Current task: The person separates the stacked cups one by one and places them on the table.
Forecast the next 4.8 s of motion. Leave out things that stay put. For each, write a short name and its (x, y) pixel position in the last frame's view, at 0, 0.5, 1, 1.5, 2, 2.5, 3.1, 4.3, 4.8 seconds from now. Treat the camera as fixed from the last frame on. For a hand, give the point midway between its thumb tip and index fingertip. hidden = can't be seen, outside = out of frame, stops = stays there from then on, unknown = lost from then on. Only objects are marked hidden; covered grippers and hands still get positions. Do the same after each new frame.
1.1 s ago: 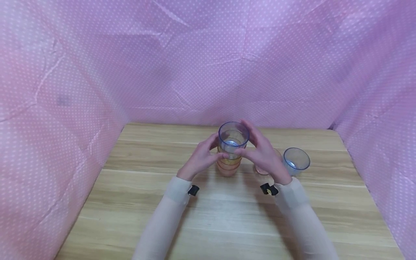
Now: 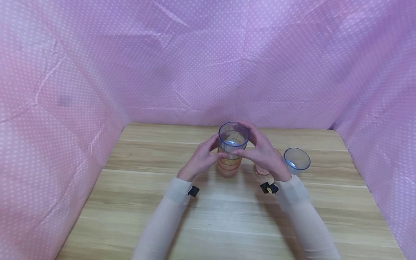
translucent blue plastic cup: (233, 140) (233, 139) (233, 139) (234, 138) (234, 138) (236, 135) (240, 132) (252, 131) (262, 132)
right hand: (234, 138) (234, 139) (235, 137) (235, 136) (235, 136) (238, 134) (242, 131) (255, 129) (265, 130)

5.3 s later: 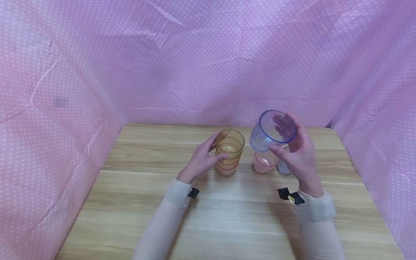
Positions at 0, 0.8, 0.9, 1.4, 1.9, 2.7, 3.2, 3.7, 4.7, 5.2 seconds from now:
translucent blue plastic cup: (272, 131) (297, 129) (300, 129) (313, 131) (325, 134) (333, 142) (335, 149) (332, 155) (323, 159) (321, 161)
right hand: (277, 130) (304, 129) (307, 129) (319, 130) (331, 133) (341, 142) (342, 148) (340, 152) (326, 155) (327, 157)

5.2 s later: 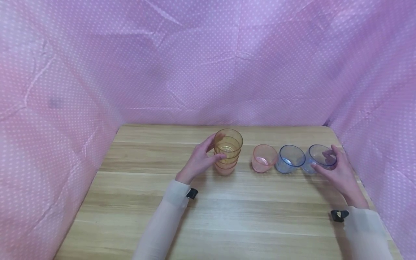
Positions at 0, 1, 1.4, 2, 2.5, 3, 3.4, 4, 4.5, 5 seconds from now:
right hand: (325, 155) (326, 157) (339, 154) (334, 148) (304, 149) (263, 150) (245, 146) (235, 143) (234, 143) (232, 140)

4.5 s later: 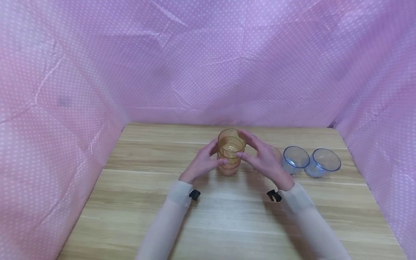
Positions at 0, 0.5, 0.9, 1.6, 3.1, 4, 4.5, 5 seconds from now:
translucent yellow plastic cup: (231, 144) (231, 144) (232, 144) (231, 144) (232, 143) (236, 138) (243, 136) (253, 136)
right hand: (237, 143) (235, 140) (232, 142) (232, 142) (233, 141) (238, 136) (244, 135) (255, 135)

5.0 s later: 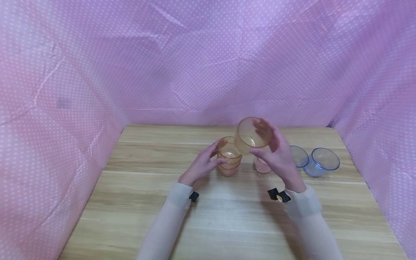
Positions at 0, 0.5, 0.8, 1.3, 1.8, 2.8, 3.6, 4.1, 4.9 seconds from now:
translucent yellow plastic cup: (252, 136) (264, 137) (270, 138) (282, 142) (292, 147) (321, 156) (334, 164) (338, 168) (342, 178)
right hand: (254, 135) (268, 136) (275, 137) (288, 141) (298, 146) (329, 157) (341, 166) (347, 171) (353, 180)

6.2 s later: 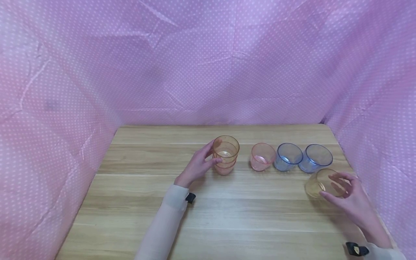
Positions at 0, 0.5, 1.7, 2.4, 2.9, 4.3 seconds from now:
right hand: (329, 186) (328, 185) (335, 178) (342, 166) (304, 157) (232, 147)

